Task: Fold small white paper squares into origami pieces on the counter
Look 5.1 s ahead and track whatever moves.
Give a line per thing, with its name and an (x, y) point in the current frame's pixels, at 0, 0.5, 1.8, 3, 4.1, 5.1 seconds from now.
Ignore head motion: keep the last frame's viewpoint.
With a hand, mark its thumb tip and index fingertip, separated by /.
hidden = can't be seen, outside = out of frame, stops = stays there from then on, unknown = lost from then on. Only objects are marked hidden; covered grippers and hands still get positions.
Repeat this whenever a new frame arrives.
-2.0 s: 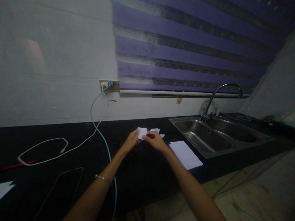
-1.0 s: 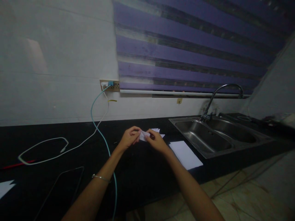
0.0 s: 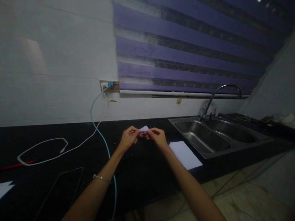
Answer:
small white folded origami piece: (144, 129) (144, 131) (145, 133) (148, 132) (144, 135) (145, 135)
left hand: (141, 130)/(139, 133) (142, 132)/(141, 132) (142, 134)/(140, 133) (144, 134)/(144, 142) (145, 135)/(146, 143) (146, 137)/(149, 133)
right hand: (148, 131)/(146, 132) (147, 133)/(147, 133) (144, 135)/(145, 138) (148, 134)/(149, 141) (149, 131)/(148, 144) (145, 136)/(146, 140)

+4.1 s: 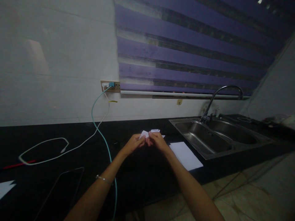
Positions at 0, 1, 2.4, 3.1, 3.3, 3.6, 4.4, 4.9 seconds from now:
left hand: (146, 136)/(147, 144) (147, 137)/(149, 134) (144, 138)/(146, 136) (144, 135)/(143, 135) (144, 135)/(144, 133) (146, 135)/(147, 133) (139, 127)/(143, 131) (146, 134)/(146, 138)
right hand: (150, 132)/(148, 144) (146, 136)/(147, 141) (146, 138)/(148, 135) (146, 135)/(147, 132) (144, 135)/(145, 133) (147, 134)/(146, 134) stops

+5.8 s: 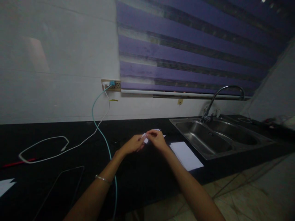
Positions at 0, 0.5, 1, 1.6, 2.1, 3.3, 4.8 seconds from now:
small white folded origami piece: (145, 138) (145, 139) (144, 135) (144, 131) (142, 132) (145, 134) (146, 138)
left hand: (147, 137)/(145, 146) (145, 135)/(143, 144) (142, 130)/(142, 138) (139, 127)/(138, 132) (145, 132)/(143, 132) (145, 134)/(144, 141) (146, 137)/(145, 137)
right hand: (146, 135)/(146, 135) (146, 135)/(145, 136) (147, 132)/(146, 133) (150, 130)/(151, 131) (149, 131)/(150, 132) (146, 135)/(148, 138) (147, 142)/(144, 138)

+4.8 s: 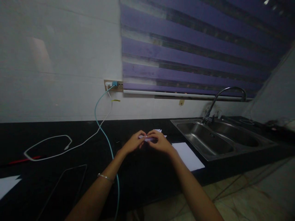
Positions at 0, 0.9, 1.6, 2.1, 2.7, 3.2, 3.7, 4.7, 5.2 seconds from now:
small white folded origami piece: (147, 138) (145, 140) (144, 142) (156, 142) (160, 140) stops
left hand: (147, 137)/(147, 137) (148, 141)/(148, 140) (148, 144)/(147, 141) (148, 142)/(147, 143) (148, 144)/(146, 146) stops
right hand: (149, 142)/(146, 138) (148, 142)/(147, 143) (149, 144)/(147, 144) (161, 143)/(159, 143) (165, 141)/(162, 140) (163, 139)/(161, 138) (166, 138)/(163, 135) unknown

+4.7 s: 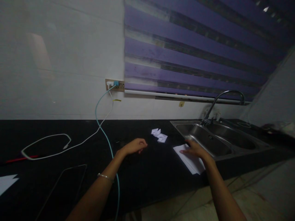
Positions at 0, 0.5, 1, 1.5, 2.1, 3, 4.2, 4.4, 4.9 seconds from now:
white paper sheet: (192, 159) (192, 159) (190, 157) (193, 160) (192, 161) (146, 139) (147, 143) (148, 143) (145, 136)
left hand: (148, 145)/(145, 148) (147, 145)/(145, 148) (148, 146)/(146, 148) (147, 146)/(146, 148) (147, 146)/(146, 148) (146, 135)/(146, 134) unknown

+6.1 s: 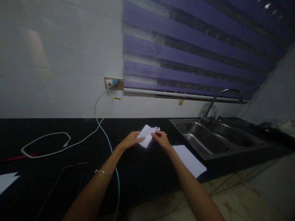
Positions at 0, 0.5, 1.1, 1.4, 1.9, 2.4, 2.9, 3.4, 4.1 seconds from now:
white paper sheet: (146, 136) (144, 141) (144, 144) (145, 145) (146, 142) (148, 140) (150, 137) (148, 138) (147, 136)
left hand: (145, 139)/(148, 137) (146, 137)/(147, 138) (143, 138)/(143, 140) (143, 136)/(142, 141) (143, 135)/(143, 140) (147, 140)/(142, 148) (147, 141)/(141, 149) (145, 138)/(144, 139) (143, 136)/(144, 132)
right hand: (152, 133)/(151, 137) (149, 137)/(151, 143) (149, 139)/(152, 145) (149, 140)/(152, 145) (150, 137)/(154, 143) (153, 135)/(154, 139) (155, 133)/(157, 138) (154, 134)/(155, 139) (152, 136)/(153, 139)

